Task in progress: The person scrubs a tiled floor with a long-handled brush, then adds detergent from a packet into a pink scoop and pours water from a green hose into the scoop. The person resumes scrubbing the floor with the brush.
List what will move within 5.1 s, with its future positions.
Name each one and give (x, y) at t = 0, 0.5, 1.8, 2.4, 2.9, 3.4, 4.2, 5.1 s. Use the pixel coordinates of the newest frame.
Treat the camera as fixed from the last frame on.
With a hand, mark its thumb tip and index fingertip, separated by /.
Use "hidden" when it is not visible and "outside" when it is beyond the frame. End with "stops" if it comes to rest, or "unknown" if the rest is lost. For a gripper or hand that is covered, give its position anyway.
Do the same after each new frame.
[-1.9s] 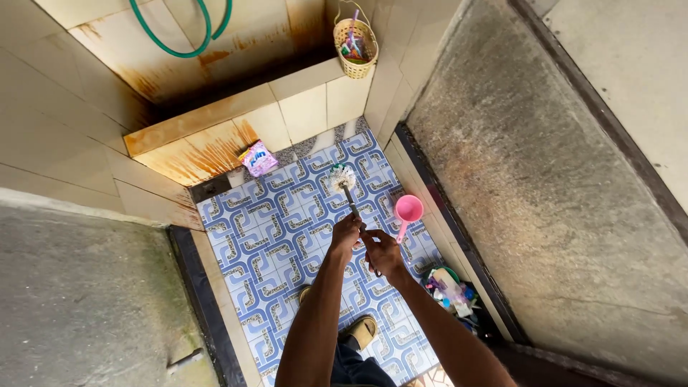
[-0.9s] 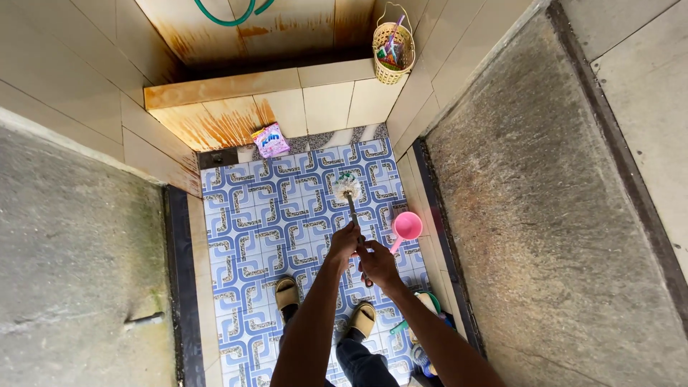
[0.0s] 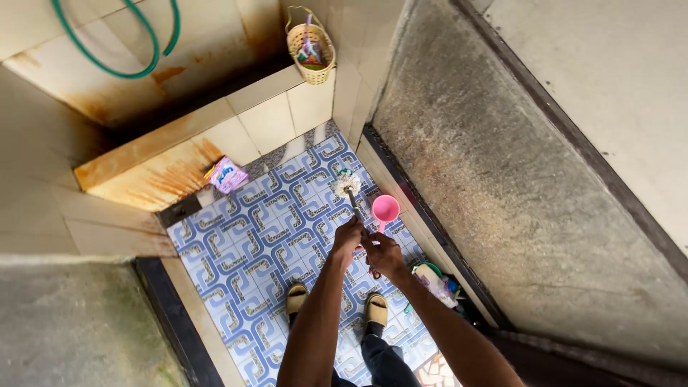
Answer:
long-handled scrub brush with white and green bristles: (354, 205) (373, 212) (372, 239) (348, 229) (367, 233) (369, 227) (369, 219) (362, 209)
left hand: (360, 220)/(358, 217) (370, 227)/(372, 227) (371, 251)/(374, 246) (350, 237)/(353, 240) (373, 244)/(370, 238) (371, 237)/(370, 229) (371, 231)/(369, 222) (363, 222)/(362, 212)
right hand: (365, 236)/(366, 239) (365, 240)/(366, 245) (370, 267)/(372, 266) (349, 251)/(351, 251) (371, 259)/(375, 255) (368, 249)/(369, 241) (368, 243)/(368, 239) (361, 234)/(361, 227)

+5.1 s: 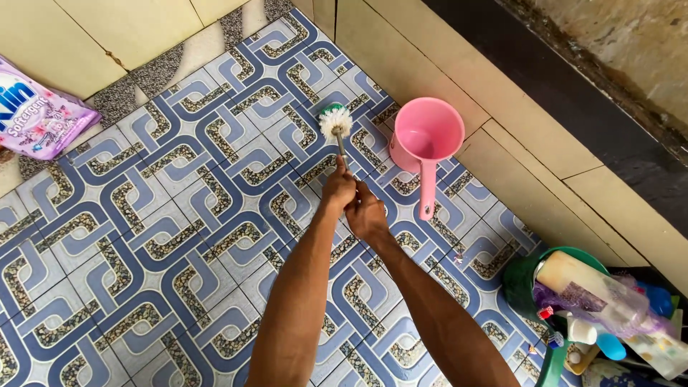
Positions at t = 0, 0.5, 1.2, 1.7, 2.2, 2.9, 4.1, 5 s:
long-handled scrub brush with white and green bristles: (341, 147) (329, 144) (380, 185) (349, 173) (217, 214) (312, 179) (314, 140) (327, 192)
left hand: (350, 175)/(343, 159) (342, 169)/(336, 162) (385, 209)/(377, 191) (358, 198)/(349, 184) (236, 229)/(224, 220) (327, 198)/(329, 199) (324, 162)/(318, 156) (339, 214)/(328, 203)
right hand: (352, 198)/(349, 185) (340, 191)/(336, 183) (388, 240)/(386, 224) (362, 226)/(357, 224) (242, 254)/(235, 245) (327, 240)/(327, 219) (320, 188)/(318, 189) (343, 246)/(339, 224)

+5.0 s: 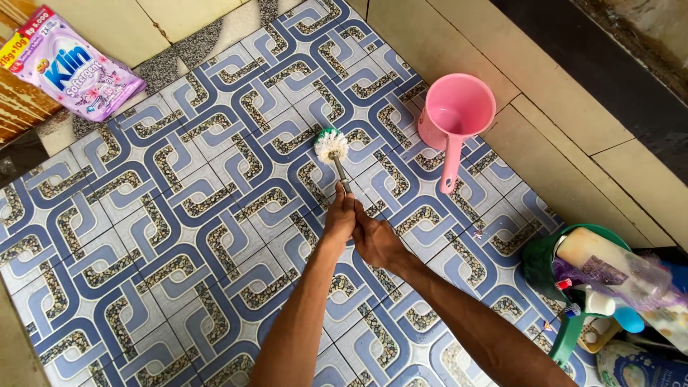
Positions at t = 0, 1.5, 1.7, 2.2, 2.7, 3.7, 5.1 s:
long-handled scrub brush with white and green bristles: (341, 173) (338, 161) (356, 178) (356, 133) (351, 118) (210, 193) (329, 158)
left hand: (351, 196)/(341, 183) (348, 185)/(345, 180) (363, 206)/(355, 193) (363, 154)/(359, 150) (354, 139)/(352, 137) (231, 204)/(230, 201) (336, 182)/(330, 168)
right hand: (353, 228)/(350, 205) (344, 217)/(342, 215) (360, 231)/(356, 227) (357, 183)/(354, 186) (348, 167)/(346, 168) (230, 234)/(233, 237) (337, 212)/(335, 196)

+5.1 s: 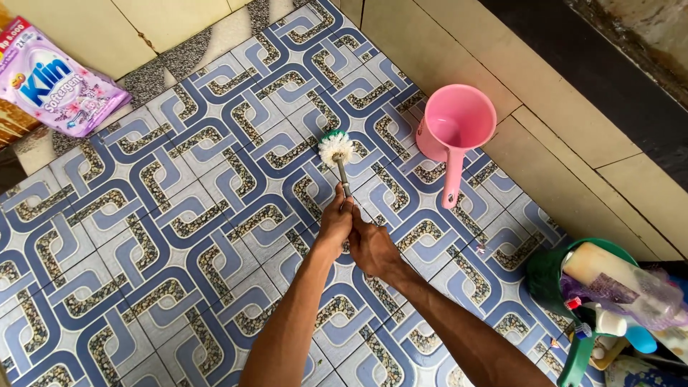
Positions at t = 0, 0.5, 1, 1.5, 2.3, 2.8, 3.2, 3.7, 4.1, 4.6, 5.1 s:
long-handled scrub brush with white and green bristles: (343, 175) (336, 131) (350, 180) (365, 199) (340, 131) (346, 152) (354, 195) (345, 148) (331, 131) (342, 151) (367, 189)
left hand: (350, 201)/(343, 185) (345, 151)/(340, 144) (361, 206)/(349, 190) (374, 226)/(361, 205) (351, 153)/(347, 149) (355, 174)/(354, 168) (362, 217)/(364, 215) (356, 171)/(358, 171) (341, 151)/(342, 152) (353, 173)/(355, 177) (375, 212)/(377, 213)
right hand: (353, 232)/(349, 215) (339, 184)/(340, 182) (349, 243)/(356, 238) (371, 255)/(368, 231) (344, 180)/(340, 184) (347, 201)/(348, 201) (364, 256)/(362, 260) (354, 198)/(352, 204) (339, 178)/(336, 184) (349, 204)/(348, 202) (366, 246)/(366, 243)

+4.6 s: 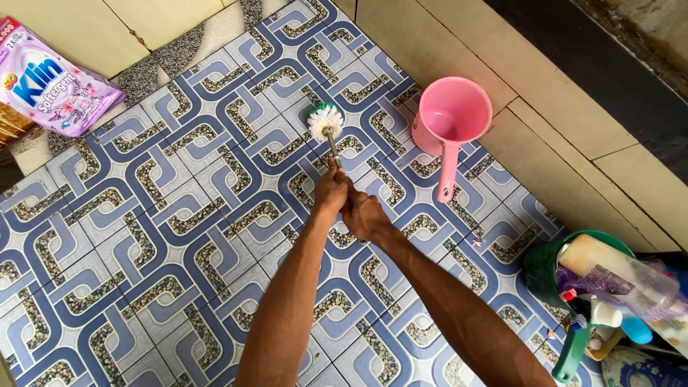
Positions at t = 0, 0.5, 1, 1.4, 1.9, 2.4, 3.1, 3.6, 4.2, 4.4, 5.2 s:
long-handled scrub brush with white and green bristles: (332, 148) (359, 185) (357, 135) (347, 117) (313, 161) (350, 170) (353, 143) (271, 144) (259, 161) (255, 155) (281, 164)
left hand: (345, 170)/(347, 174) (369, 208)/(371, 208) (363, 156)/(361, 157) (356, 140)/(350, 135) (330, 181)/(331, 178) (362, 188)/(362, 189) (361, 163)/(354, 158) (284, 160)/(275, 156) (277, 175)/(276, 175) (278, 165)/(267, 162) (304, 161)/(297, 157)
right hand: (342, 202)/(341, 200) (361, 243)/(362, 239) (357, 184)/(358, 187) (347, 171)/(347, 171) (326, 214)/(326, 212) (358, 225)/(358, 220) (363, 194)/(359, 196) (294, 195)/(291, 198) (279, 208)/(280, 201) (270, 201)/(277, 198) (283, 180)/(312, 196)

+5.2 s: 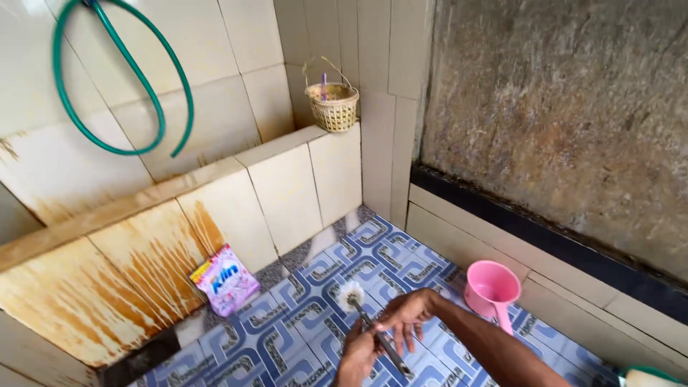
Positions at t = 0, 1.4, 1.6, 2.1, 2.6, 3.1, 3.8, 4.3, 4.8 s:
long-handled scrub brush with white and green bristles: (368, 321) (381, 313) (381, 319) (382, 344) (379, 334) (350, 326) (277, 366) (370, 340) (379, 331)
left hand: (381, 324)/(376, 320) (391, 329)/(387, 331) (390, 337)/(390, 343) (389, 361)/(381, 353) (390, 351)/(383, 341) (362, 344)/(355, 339) (292, 378)/(285, 377) (380, 357)/(371, 350) (389, 347)/(380, 340)
right hand: (374, 325)/(389, 347) (392, 339)/(386, 336) (389, 348)/(386, 336) (401, 381)/(392, 360) (391, 371)/(386, 356) (366, 366)/(361, 363) outside (380, 378)/(379, 365) (392, 376)/(391, 369)

